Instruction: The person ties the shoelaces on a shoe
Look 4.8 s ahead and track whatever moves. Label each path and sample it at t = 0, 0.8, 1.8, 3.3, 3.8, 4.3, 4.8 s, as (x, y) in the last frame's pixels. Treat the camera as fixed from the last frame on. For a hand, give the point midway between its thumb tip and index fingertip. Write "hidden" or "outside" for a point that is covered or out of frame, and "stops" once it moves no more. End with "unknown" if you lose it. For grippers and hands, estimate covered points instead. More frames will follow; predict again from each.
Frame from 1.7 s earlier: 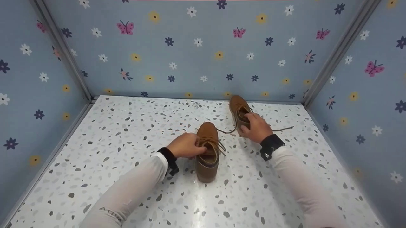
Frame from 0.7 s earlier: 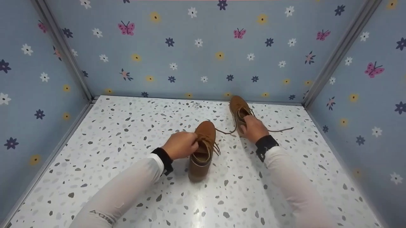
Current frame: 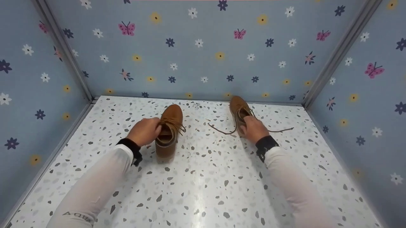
brown suede shoe: (169, 131) (153, 125) stops
brown suede shoe: (241, 115) (241, 116) (224, 129) (217, 150) (215, 152) stops
brown shoelace: (237, 124) (237, 124) (222, 126) (217, 141) (216, 142) stops
left hand: (156, 125) (141, 117) (193, 126) (194, 126) (192, 126) (191, 125) (187, 125)
right hand: (238, 120) (238, 122) (225, 136) (210, 161) (206, 166) (210, 159) (242, 134)

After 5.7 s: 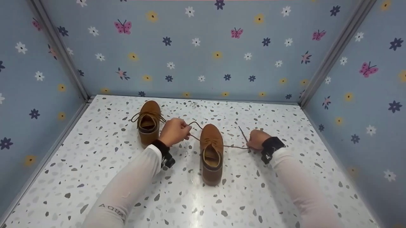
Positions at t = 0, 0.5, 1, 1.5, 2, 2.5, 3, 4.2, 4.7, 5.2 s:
brown shoelace: (213, 142) (213, 141) (214, 141) (215, 140) (220, 137) (222, 131) (225, 130) (221, 126) (217, 126) (219, 136)
left hand: (186, 126) (187, 124) (189, 119) (193, 115) (202, 112) (213, 113) (216, 122) (214, 131) (215, 133) (212, 131)
right hand: (245, 142) (244, 126) (242, 121) (240, 124) (239, 118) (239, 107) (236, 102) (219, 95) (215, 99) (222, 109)

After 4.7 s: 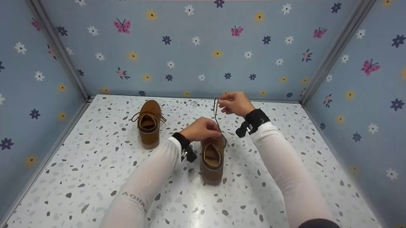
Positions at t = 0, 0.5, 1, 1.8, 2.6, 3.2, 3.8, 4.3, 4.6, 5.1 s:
brown shoelace: (218, 125) (219, 135) (220, 137) (218, 137) (223, 133) (227, 132) (226, 130) (221, 131) (220, 132) (218, 134)
right hand: (215, 98) (222, 107) (224, 119) (218, 141) (235, 133) (243, 132) (238, 127) (229, 126) (225, 129) (219, 134)

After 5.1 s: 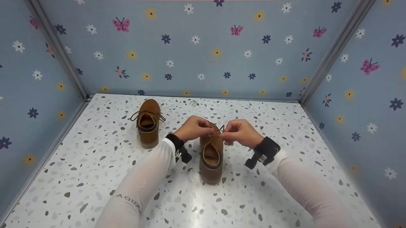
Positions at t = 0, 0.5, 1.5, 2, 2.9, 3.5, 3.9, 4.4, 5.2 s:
left hand: (208, 128) (207, 128) (203, 131) (204, 131) (204, 132) (204, 132) (204, 132) (205, 131) (203, 118)
right hand: (218, 133) (210, 140) (221, 133) (220, 122) (211, 132) (216, 127) (230, 114) (238, 107) (230, 105)

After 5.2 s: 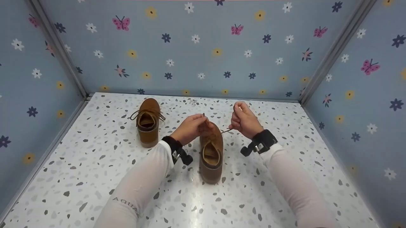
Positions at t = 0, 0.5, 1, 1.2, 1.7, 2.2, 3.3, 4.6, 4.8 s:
left hand: (203, 118) (201, 117) (201, 118) (200, 118) (195, 117) (190, 119) (184, 123) (189, 129) (191, 131)
right hand: (230, 105) (226, 107) (224, 111) (227, 109) (238, 107) (245, 108) (252, 114) (258, 113) (259, 113)

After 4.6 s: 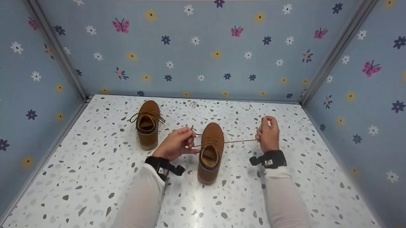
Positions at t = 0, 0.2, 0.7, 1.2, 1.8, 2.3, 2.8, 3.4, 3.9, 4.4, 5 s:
brown shoelace: (218, 142) (218, 142) (218, 143) (217, 143) (215, 144) (214, 144) (214, 143) (214, 142) (215, 141) (215, 140) (210, 134)
right hand: (258, 115) (260, 115) (259, 116) (251, 118) (241, 123) (233, 137) (235, 139) (235, 128) (234, 124) (230, 117) (212, 106)

